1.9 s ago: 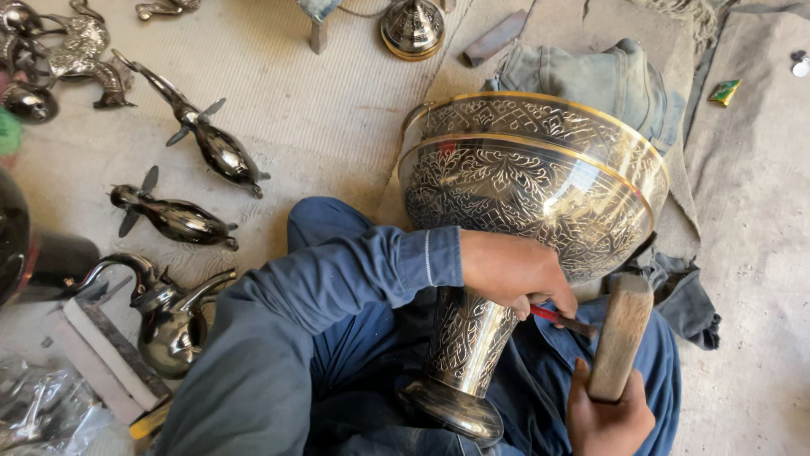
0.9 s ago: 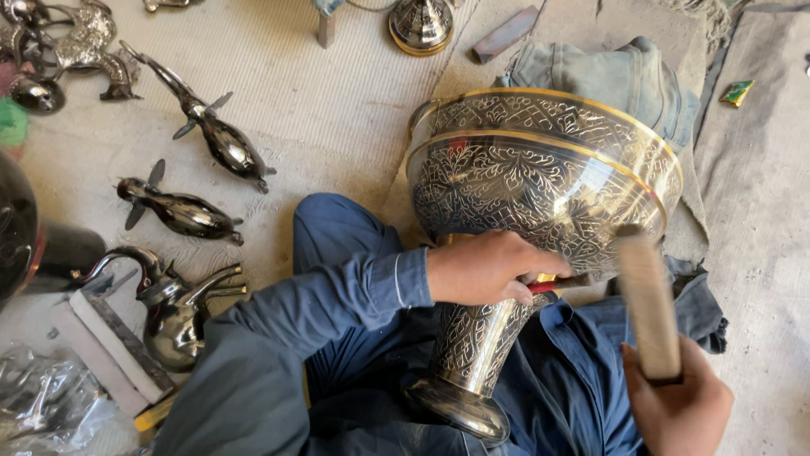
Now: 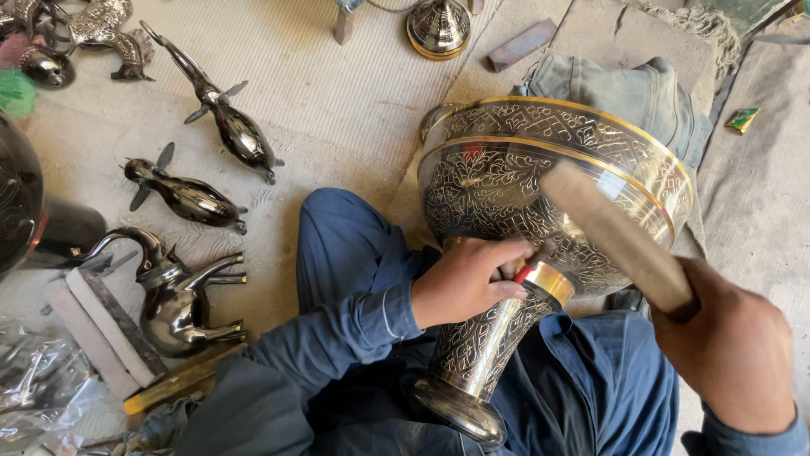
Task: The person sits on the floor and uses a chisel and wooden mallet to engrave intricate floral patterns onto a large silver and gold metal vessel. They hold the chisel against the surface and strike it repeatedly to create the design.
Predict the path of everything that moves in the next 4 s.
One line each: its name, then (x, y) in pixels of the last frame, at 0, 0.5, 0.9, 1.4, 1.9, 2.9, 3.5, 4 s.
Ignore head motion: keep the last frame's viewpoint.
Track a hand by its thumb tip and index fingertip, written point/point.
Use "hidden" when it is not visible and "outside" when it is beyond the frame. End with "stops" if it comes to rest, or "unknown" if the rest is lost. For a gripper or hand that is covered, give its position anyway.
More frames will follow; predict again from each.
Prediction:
small chisel with red band: (525, 270) (498, 267) (483, 269) (485, 270) (483, 271) (555, 290) (525, 256) (413, 142)
wooden stick mallet: (635, 253) (589, 250) (589, 247) (587, 247) (586, 247) (656, 295) (635, 292) (578, 366)
left hand: (523, 297)/(529, 261) (509, 290)/(498, 273) (501, 289)/(491, 262) (502, 286)/(484, 275) (501, 289)/(483, 281) (545, 307)/(576, 278) (533, 280)/(529, 257) (424, 134)/(432, 142)
right hand: (659, 299)/(670, 267) (640, 278)/(610, 239) (620, 269)/(599, 220) (627, 270)/(570, 197) (625, 279)/(568, 207) (632, 322)/(682, 285) (667, 333)/(678, 279) (526, 394)/(548, 373)

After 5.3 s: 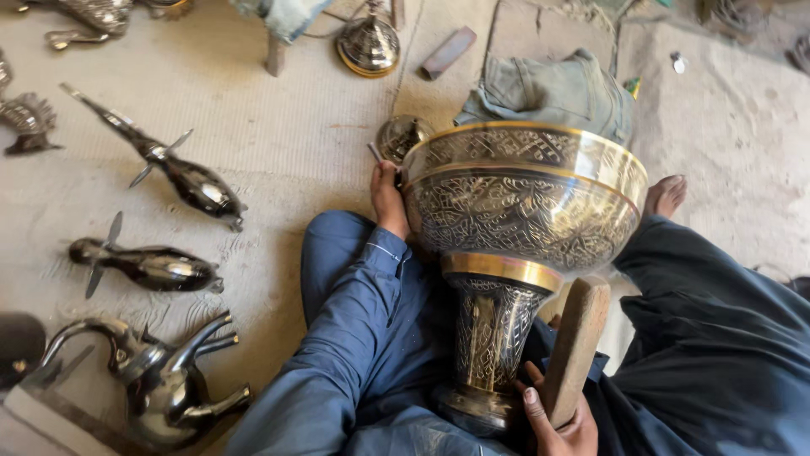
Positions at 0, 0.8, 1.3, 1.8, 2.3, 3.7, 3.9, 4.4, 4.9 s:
small chisel with red band: (377, 156) (360, 158) (357, 143) (397, 254) (454, 279) (509, 281) (516, 285) (476, 275) (479, 275)
wooden stick mallet: (573, 355) (520, 325) (497, 333) (565, 320) (582, 260) (597, 291) (604, 285) (568, 270) (564, 262)
left hand: (386, 150)/(397, 151) (368, 149)/(381, 156) (364, 128)/(377, 141) (419, 262)/(410, 246) (478, 287)/(452, 268) (508, 302)/(523, 261) (511, 307)/(537, 269) (493, 290)/(480, 272) (495, 290)/(482, 272)
right hand: (529, 390)/(547, 370) (503, 384)/(494, 368) (494, 381)/(482, 369) (531, 357)/(532, 331) (613, 301)/(612, 255) (627, 331)/(629, 289) (621, 330)/(628, 286) (623, 284)/(588, 246) (624, 275)/(583, 241)

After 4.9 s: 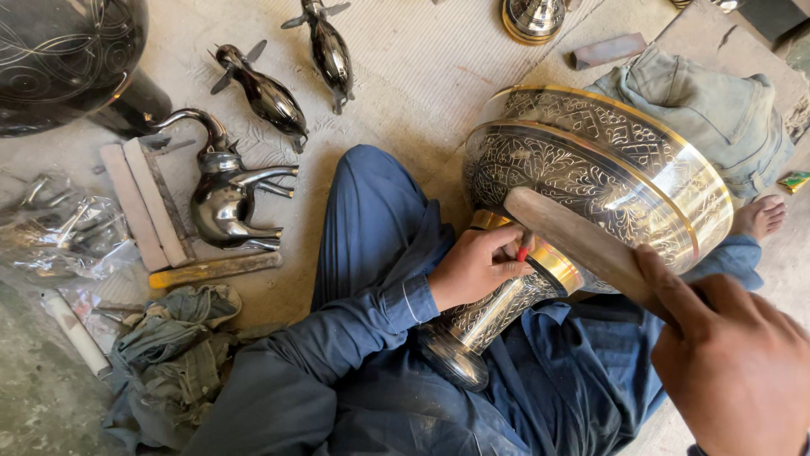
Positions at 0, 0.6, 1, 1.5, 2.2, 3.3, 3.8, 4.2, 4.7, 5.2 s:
small chisel with red band: (523, 250) (553, 273) (551, 268) (552, 276) (535, 257) (505, 243) (509, 250) (547, 256) (563, 274) (550, 277)
wooden stick mallet: (616, 267) (646, 314) (645, 336) (630, 334) (650, 295) (631, 249) (603, 260) (668, 290) (651, 337) (624, 327)
left hand: (530, 271)/(526, 249) (543, 293)/(572, 267) (540, 289)/(574, 256) (538, 296)/(580, 266) (532, 277)/(547, 240) (520, 262)/(505, 244) (525, 268)/(511, 254) (541, 276)/(559, 243) (548, 293)/(575, 274) (540, 292)/(568, 271)
right hand: (674, 310)/(649, 251) (668, 386)/(701, 335) (626, 393)/(664, 363) (631, 391)/(667, 355) (671, 358)/(686, 307) (686, 278)/(644, 222) (667, 294)/(620, 237) (702, 356)/(701, 306) (649, 396)/(693, 365) (629, 396)/(657, 353)

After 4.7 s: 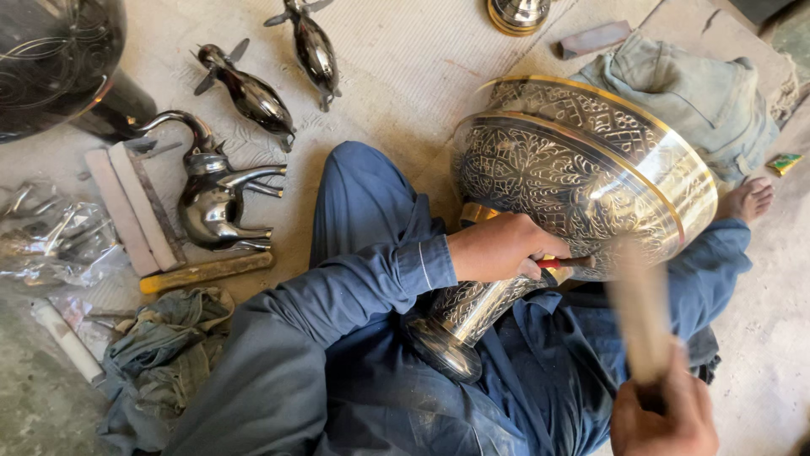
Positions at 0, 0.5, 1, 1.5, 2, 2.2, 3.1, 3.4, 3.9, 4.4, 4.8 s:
small chisel with red band: (554, 263) (542, 268) (552, 269) (551, 265) (521, 235) (511, 233) (545, 264) (542, 272) (528, 241) (497, 232) (474, 243)
wooden stick mallet: (643, 323) (617, 314) (645, 332) (661, 333) (626, 263) (612, 252) (625, 296) (625, 317) (655, 267) (604, 216) (587, 236)
left hand: (540, 283)/(566, 263) (532, 282)/(559, 261) (531, 286)/(579, 264) (531, 286)/(570, 263) (524, 255)/(527, 226) (520, 253)/(509, 236) (530, 284)/(569, 257) (522, 287)/(574, 269) (527, 263)/(539, 230) (511, 251)/(497, 238) (499, 257)/(478, 248)
right hand: (643, 381)/(685, 349) (624, 383)/(649, 339) (627, 375)/(671, 361) (630, 377)/(673, 353) (679, 300)/(663, 256) (669, 274)/(639, 222) (645, 355)/(668, 314) (638, 369)/(653, 345) (681, 326)/(689, 280) (647, 239)/(592, 187) (581, 247)/(534, 190)

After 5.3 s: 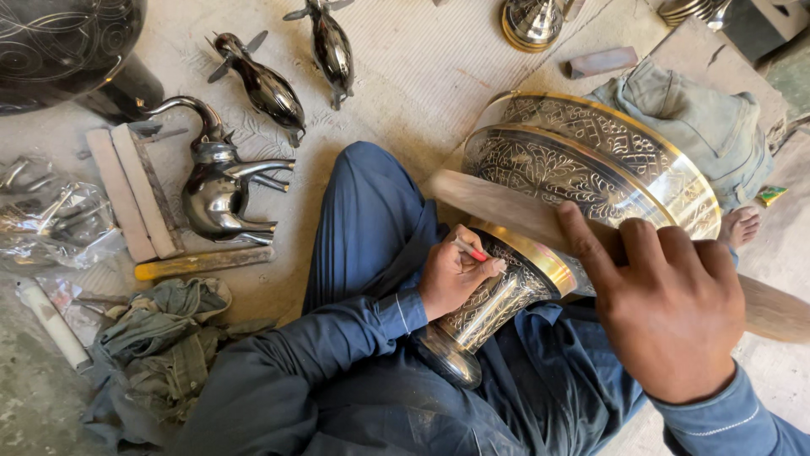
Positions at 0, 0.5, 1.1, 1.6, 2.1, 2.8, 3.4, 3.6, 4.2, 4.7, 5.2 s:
large engraved silver and gold vessel: (563, 219) (563, 219) (563, 219) (563, 219) (563, 219) (563, 219) (563, 219) (559, 230) (566, 238) stops
small chisel with red band: (475, 252) (476, 261) (480, 255) (490, 255) (511, 255) (554, 275) (573, 285) (572, 106) (558, 85) (579, 173) (508, 254)
wooden stick mallet: (607, 251) (589, 272) (607, 288) (608, 268) (611, 283) (634, 324) (642, 381) (634, 364) (566, 353) (606, 364) (631, 306)
left hand: (498, 264)/(482, 257) (496, 269)/(495, 253) (500, 269)/(494, 256) (510, 268)/(497, 251) (523, 272)/(512, 257) (539, 295)/(564, 274) (554, 298)/(577, 284) (573, 121)/(571, 116) (570, 84)/(563, 81) (556, 176)/(564, 157) (520, 273)/(509, 257)
right hand: (614, 259)/(573, 204) (570, 278)/(522, 225) (587, 279)/(550, 225) (641, 286)/(604, 231) (658, 304)/(622, 244) (642, 385)/(672, 347) (595, 399)/(643, 394) (575, 377)/(598, 356) (535, 359)/(539, 335) (556, 356)/(561, 344) (623, 358)/(654, 321)

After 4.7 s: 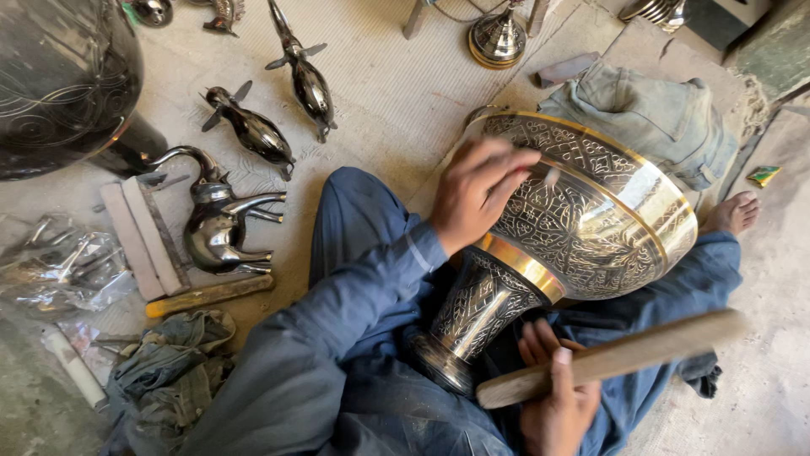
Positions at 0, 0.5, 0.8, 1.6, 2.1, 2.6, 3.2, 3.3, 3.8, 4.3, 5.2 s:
small chisel with red band: (542, 171) (495, 259) (495, 260) (512, 261) (514, 265) (517, 271) (522, 274) (521, 277) (519, 281) (500, 268) (499, 260)
wooden stick mallet: (607, 360) (620, 297) (601, 280) (614, 291) (618, 294) (609, 307) (628, 294) (612, 311) (615, 313) (608, 305) (595, 280)
left hand: (520, 176)/(525, 159) (509, 276)/(496, 262) (511, 274)/(496, 263) (519, 279)/(514, 261) (518, 282)/(517, 261) (522, 289)/(519, 269) (522, 293)/(522, 269) (524, 295)/(529, 269) (520, 299)/(519, 279) (513, 285)/(508, 268) (511, 274)/(499, 264)
right hand: (556, 357)/(561, 345) (621, 351)/(644, 309) (637, 317)/(622, 268) (665, 323)/(635, 274) (654, 337)/(645, 290) (650, 339)/(634, 290) (653, 352)/(651, 297) (649, 351)/(640, 301) (644, 346)/(644, 299) (635, 354)/(652, 300) (631, 302)/(595, 250)

